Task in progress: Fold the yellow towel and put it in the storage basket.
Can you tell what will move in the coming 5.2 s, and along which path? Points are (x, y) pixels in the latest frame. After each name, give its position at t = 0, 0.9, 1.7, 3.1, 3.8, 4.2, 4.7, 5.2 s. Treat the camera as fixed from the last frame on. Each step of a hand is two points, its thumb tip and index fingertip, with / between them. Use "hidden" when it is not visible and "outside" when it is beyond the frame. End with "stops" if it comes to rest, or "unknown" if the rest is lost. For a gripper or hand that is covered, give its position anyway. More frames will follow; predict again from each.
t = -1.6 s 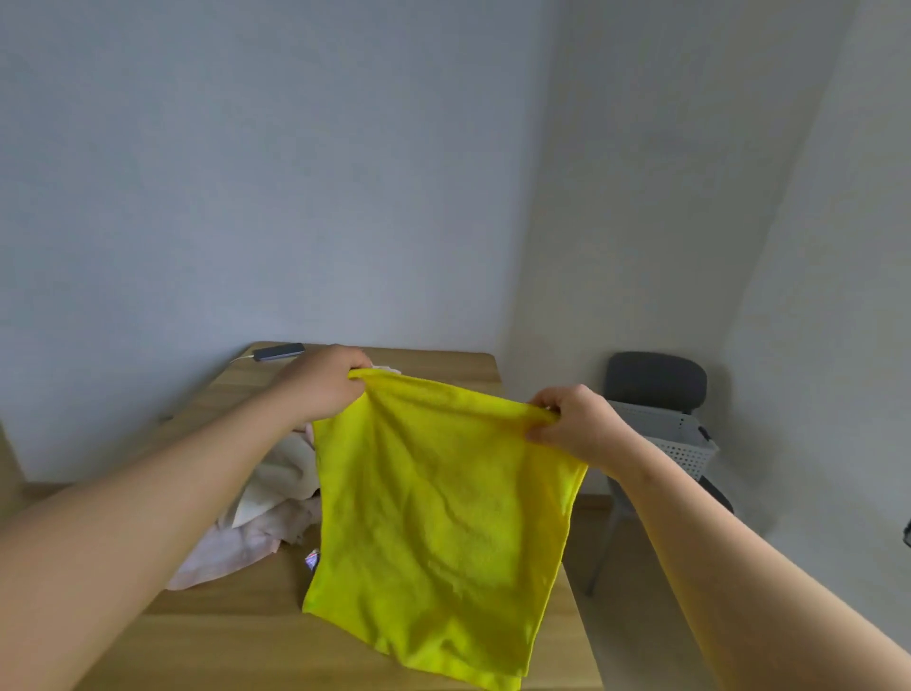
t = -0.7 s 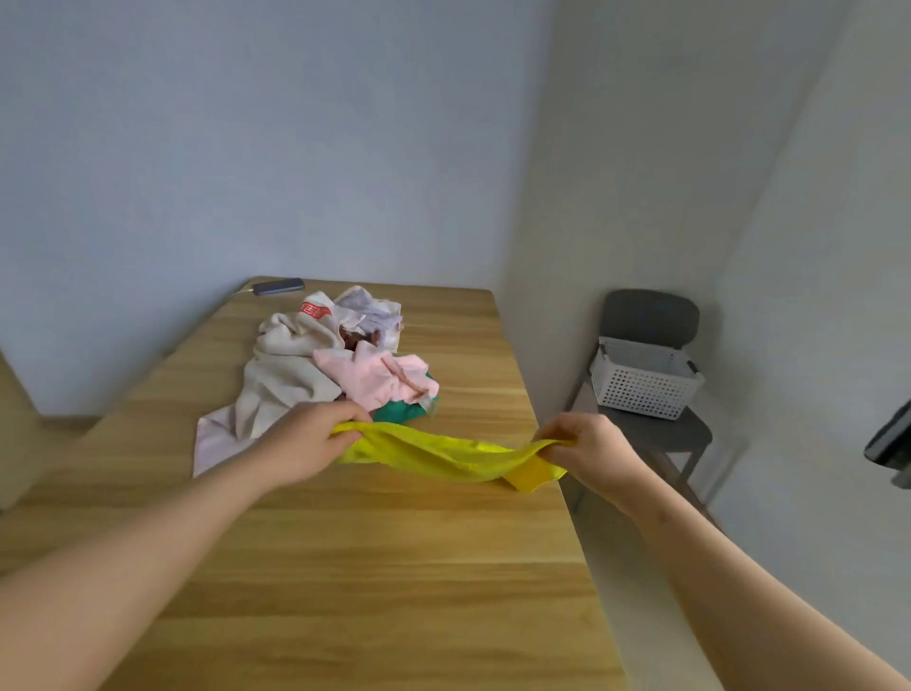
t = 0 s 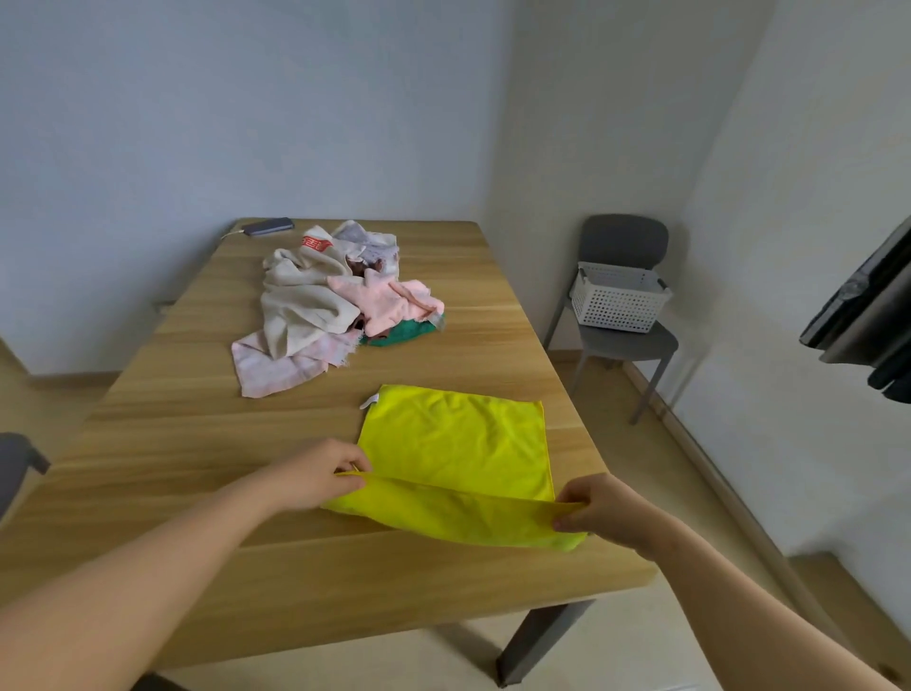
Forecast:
yellow towel: (458, 473) (459, 440) (456, 451) (465, 444) (482, 435) (457, 424) (431, 424) (430, 429)
left hand: (365, 479)/(373, 475) (363, 382)/(374, 377) (379, 379)/(384, 382) (432, 449)/(425, 404) (440, 465)/(438, 415) (436, 440)/(429, 412) (413, 398)/(412, 418) (396, 428)/(384, 405)
right hand: (549, 522)/(549, 513) (548, 396)/(541, 403) (539, 395)/(538, 403) (530, 450)/(539, 459) (549, 446)/(562, 446) (501, 393)/(504, 392) (425, 392)/(423, 401) (449, 435)/(447, 429)

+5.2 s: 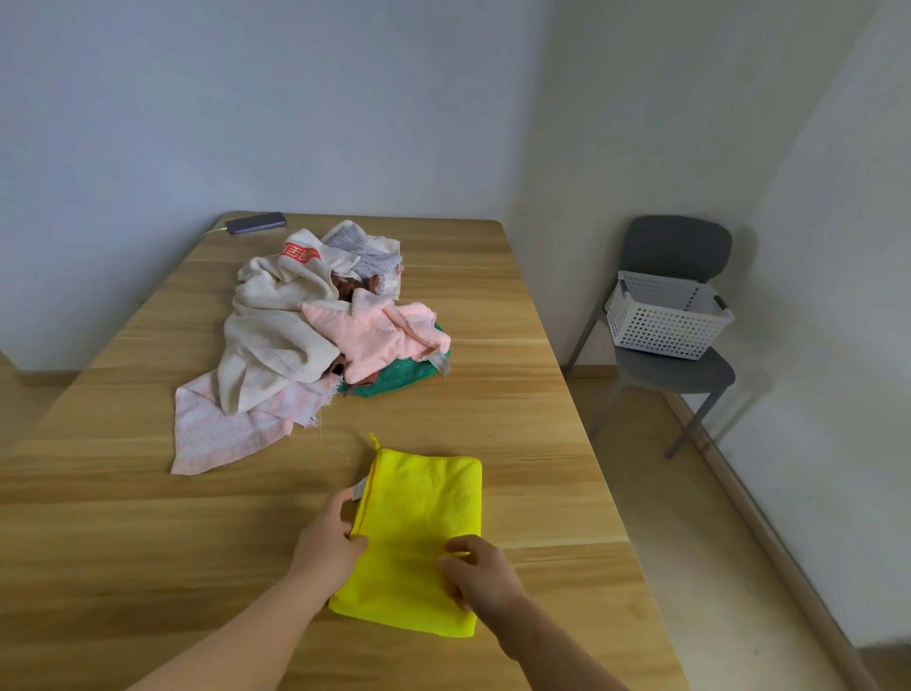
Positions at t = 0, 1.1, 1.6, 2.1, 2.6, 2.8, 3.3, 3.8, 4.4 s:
yellow towel: (413, 541) (456, 538) (462, 533) (458, 528) (461, 539) (468, 535) (468, 538) (469, 543) (495, 599)
left hand: (368, 534)/(356, 494) (392, 614)/(424, 554) (431, 550)/(442, 506) (422, 514)/(424, 510) (417, 524)/(416, 527) (421, 501)/(411, 511) (441, 547)/(467, 521) (465, 537)/(448, 493) (471, 575)/(474, 532)
right hand: (436, 563)/(436, 549) (483, 576)/(496, 585) (501, 558)/(515, 563) (486, 570)/(493, 563) (506, 537)/(513, 561) (520, 534)/(521, 557) (511, 552)/(483, 545) (488, 553)/(492, 508) (523, 602)/(517, 599)

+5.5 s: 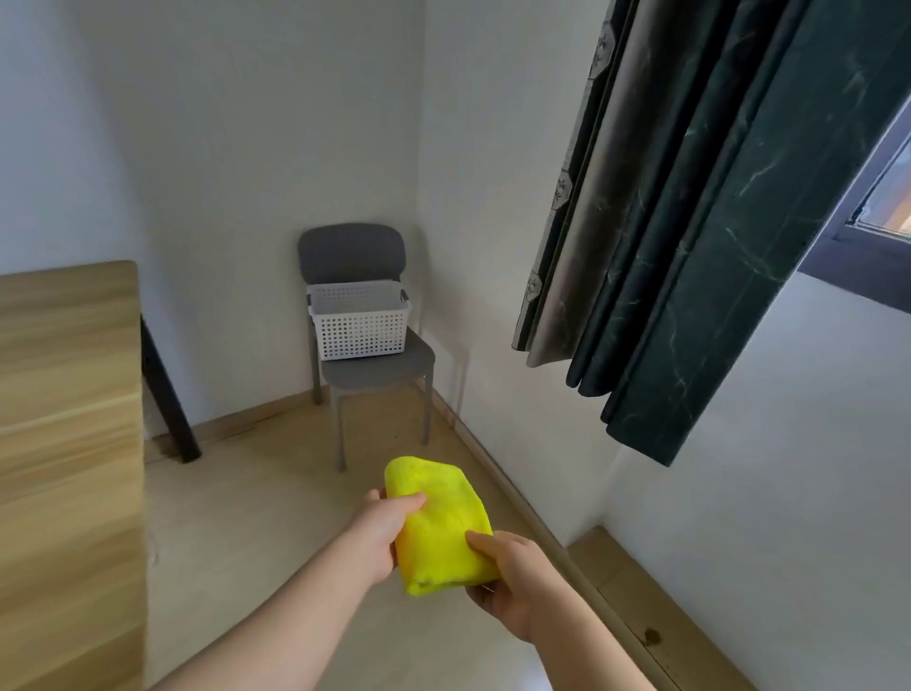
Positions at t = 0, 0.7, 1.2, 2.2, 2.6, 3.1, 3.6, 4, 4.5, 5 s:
yellow towel: (438, 524) (419, 320) (388, 285) (341, 335) (334, 333) (336, 318) (336, 319) (336, 319) (336, 319) hidden
left hand: (429, 499)/(405, 492) (417, 307)/(405, 298) (386, 275)/(374, 264) (330, 324)/(331, 317) (352, 327)/(347, 323) (352, 306)/(351, 308) (377, 293)/(378, 291) (365, 326)/(371, 319) (325, 489)/(332, 478) (256, 662)/(266, 643)
right hand: (461, 542)/(464, 544) (433, 316)/(436, 306) (401, 276)/(401, 277) (379, 306)/(377, 306) (379, 310)/(376, 304) (381, 292)/(378, 289) (395, 292)/(393, 289) (397, 329)/(397, 327) (383, 474)/(378, 477) (343, 645)/(337, 649)

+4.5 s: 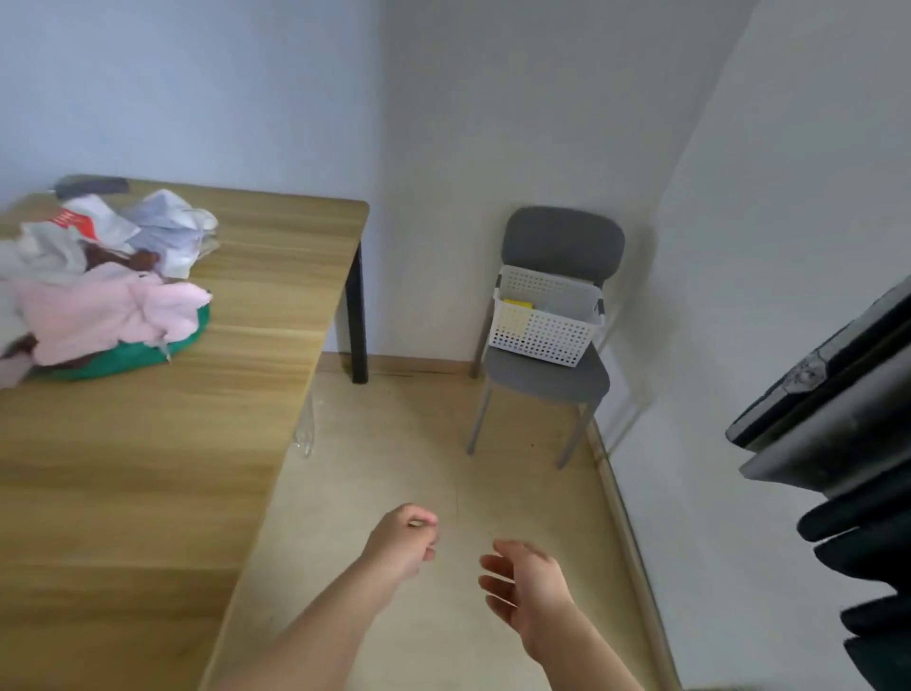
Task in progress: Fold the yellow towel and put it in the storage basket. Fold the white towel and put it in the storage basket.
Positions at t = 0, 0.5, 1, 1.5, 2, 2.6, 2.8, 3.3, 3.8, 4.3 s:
white towel with red stripe: (43, 254) (43, 254) (43, 254) (43, 254) outside outside outside outside outside outside
left hand: (429, 531)/(441, 521) outside (63, 543)/(76, 537) outside outside outside outside outside unknown
right hand: (496, 550)/(489, 550) outside (155, 559)/(139, 563) (106, 454)/(103, 459) (73, 447)/(66, 451) outside outside outside unknown

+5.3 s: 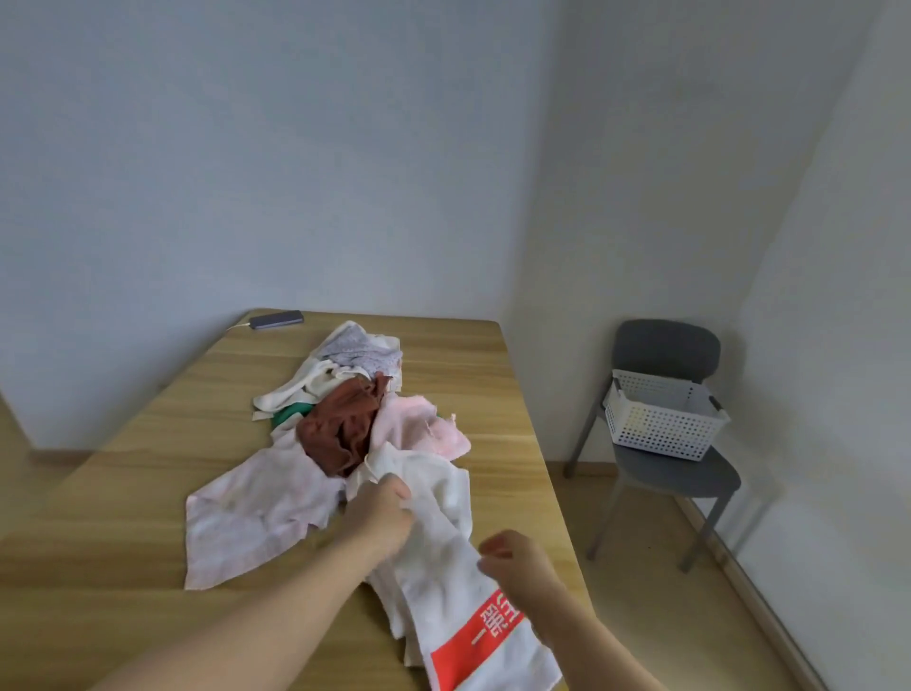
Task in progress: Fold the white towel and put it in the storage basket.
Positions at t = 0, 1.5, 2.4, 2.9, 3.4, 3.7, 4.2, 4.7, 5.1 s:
white towel with red stripe: (444, 570) (444, 499) (302, 638) (230, 620) (219, 607) (229, 605) (227, 558) (251, 621) (238, 635)
left hand: (402, 501)/(411, 490) (379, 362)/(392, 351) (156, 538)/(174, 530) outside/(314, 674) (237, 645)/(226, 657) (318, 634)/(314, 619) (291, 517)/(328, 491) (320, 688)/(336, 678) outside/(330, 634)
right hand: (485, 571)/(480, 555) (546, 411)/(535, 435) (301, 643)/(287, 644) (345, 658)/(350, 608) (357, 633)/(337, 581) (378, 648)/(422, 604) (440, 540)/(430, 509) (385, 636)/(418, 620) (400, 684)/(393, 684)

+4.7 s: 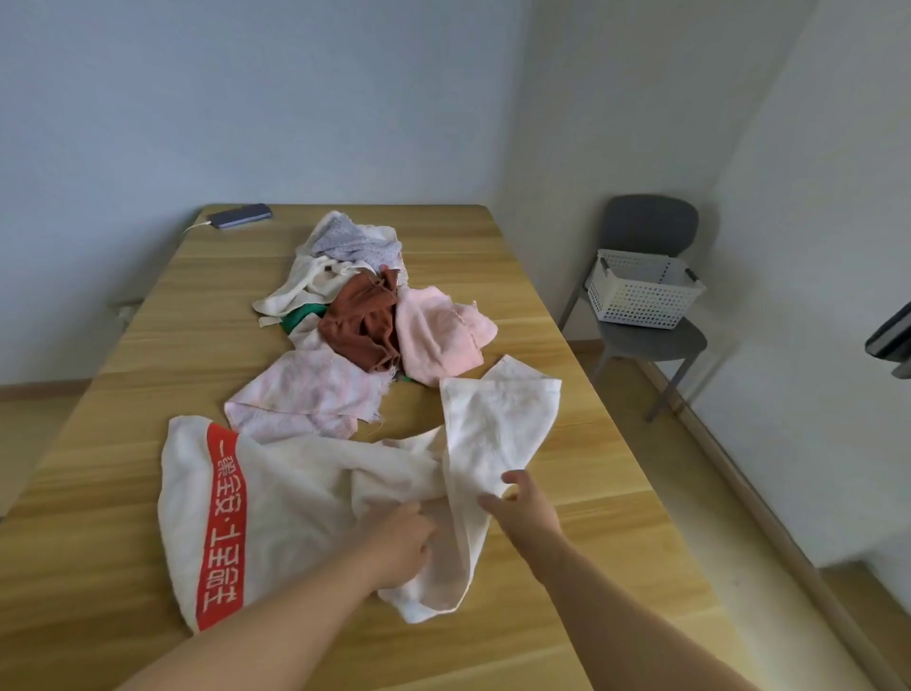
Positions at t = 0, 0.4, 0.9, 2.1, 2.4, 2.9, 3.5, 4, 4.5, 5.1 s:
white towel with red stripe: (363, 499) (351, 513) (356, 519) (393, 526) (392, 527) (412, 533) (428, 523) (425, 519) (375, 583) (378, 588)
left hand: (432, 540)/(436, 532) (413, 572)/(419, 500) (469, 562)/(501, 543) (505, 528)/(498, 472) (502, 552)/(516, 507) (494, 480)/(498, 454) (465, 496)/(468, 461) (309, 561)/(305, 533) (147, 690)/(62, 687) outside
right hand: (480, 493)/(499, 478) (494, 527)/(490, 527) (505, 504)/(516, 489) (643, 572)/(645, 581) (581, 525)/(565, 507) (578, 508)/(570, 485) (555, 477)/(550, 449) (419, 572)/(403, 535) (377, 683)/(398, 617) (352, 686)/(388, 617)

